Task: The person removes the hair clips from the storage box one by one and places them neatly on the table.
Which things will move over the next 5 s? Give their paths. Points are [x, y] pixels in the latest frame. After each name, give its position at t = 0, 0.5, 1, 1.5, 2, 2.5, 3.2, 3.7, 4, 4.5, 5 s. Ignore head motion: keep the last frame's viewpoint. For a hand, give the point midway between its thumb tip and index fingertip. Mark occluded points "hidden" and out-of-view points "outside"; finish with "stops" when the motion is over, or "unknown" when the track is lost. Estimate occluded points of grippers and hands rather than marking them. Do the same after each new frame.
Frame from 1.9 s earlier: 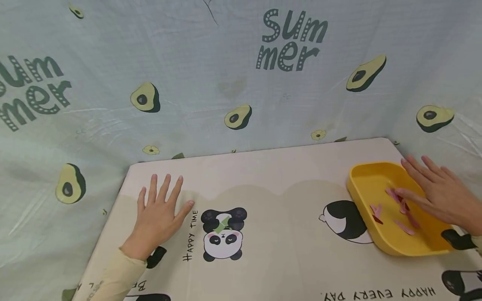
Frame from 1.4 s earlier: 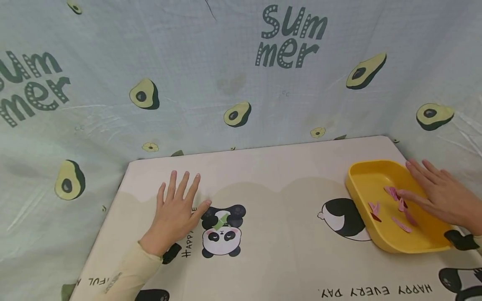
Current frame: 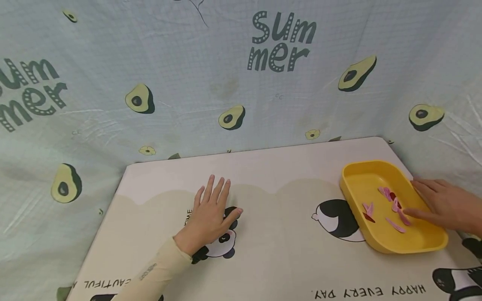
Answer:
yellow plastic storage box: [393, 208] [392, 208] [388, 209] [380, 211] [371, 212] [362, 213] [348, 215] [336, 214] [331, 213] [321, 211] [308, 210]
left hand: [232, 196] [242, 197] [260, 194] [286, 195] [304, 204] [316, 216] [309, 214] [298, 211] [293, 211] [283, 209] [272, 208]
right hand: [406, 198] [410, 199] [408, 199] [400, 203] [392, 202] [384, 203] [369, 205] [358, 205] [353, 204] [343, 203] [330, 201]

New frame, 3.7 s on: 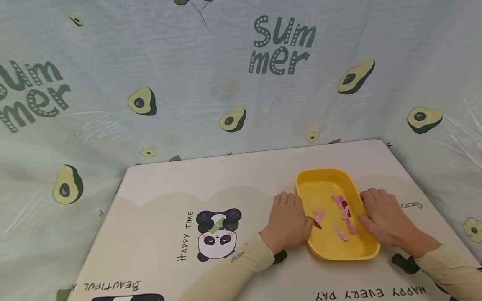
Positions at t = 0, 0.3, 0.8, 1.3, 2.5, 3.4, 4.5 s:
yellow plastic storage box: [337, 215] [332, 214] [322, 213] [309, 211] [282, 210] [262, 210] [248, 209]
left hand: [299, 213] [294, 212] [284, 210] [273, 210] [246, 210] [227, 210] [213, 209]
right hand: [358, 206] [353, 205] [343, 204] [331, 202] [303, 203] [283, 204] [269, 204]

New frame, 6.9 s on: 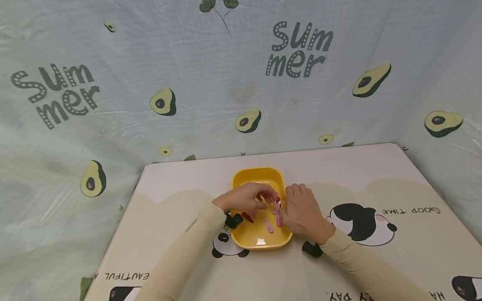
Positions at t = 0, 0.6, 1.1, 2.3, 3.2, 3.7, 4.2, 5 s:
pink hair clip: [269, 226] [269, 226] [269, 226] [269, 226] [267, 222] [265, 219] [258, 213] [242, 207]
left hand: [269, 203] [269, 217] [269, 226] [269, 228] [266, 224] [265, 221] [258, 215] [246, 205]

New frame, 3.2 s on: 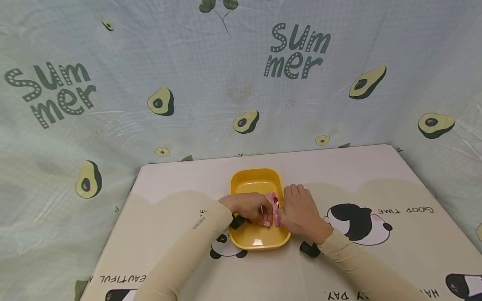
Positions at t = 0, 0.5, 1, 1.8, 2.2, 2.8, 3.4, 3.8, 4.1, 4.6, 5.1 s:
pink hair clip: [267, 222] [265, 218] [259, 212] [244, 206] [238, 197] [226, 194] [221, 192] [218, 194] [217, 197] stops
left hand: [265, 225] [264, 221] [256, 216] [245, 205] [237, 197] [226, 191] [220, 189] [218, 193] [216, 194] stops

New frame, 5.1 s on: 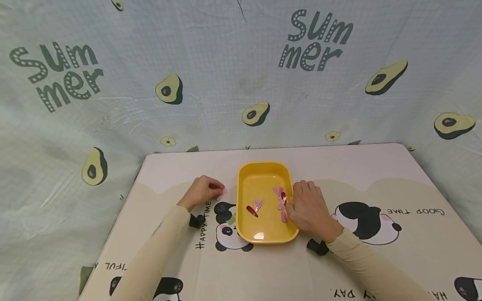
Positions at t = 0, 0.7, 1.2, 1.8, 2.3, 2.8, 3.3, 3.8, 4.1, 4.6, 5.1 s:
left hand: [220, 190] [218, 186] [227, 185] [239, 187] [248, 191] [253, 196] [258, 202] [256, 209] [256, 212] stops

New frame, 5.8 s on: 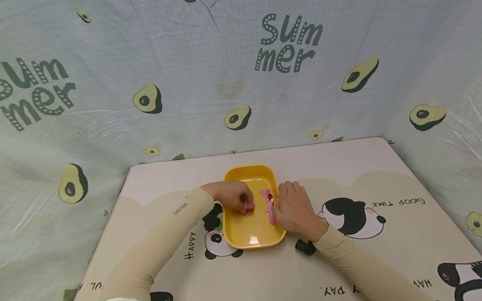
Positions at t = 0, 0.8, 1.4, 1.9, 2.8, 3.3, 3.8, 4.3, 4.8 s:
red hair clip: [248, 210] [241, 202] [232, 199] [222, 196] [206, 197] [202, 201] stops
left hand: [246, 211] [239, 202] [231, 200] [221, 195] [204, 197] [200, 200] stops

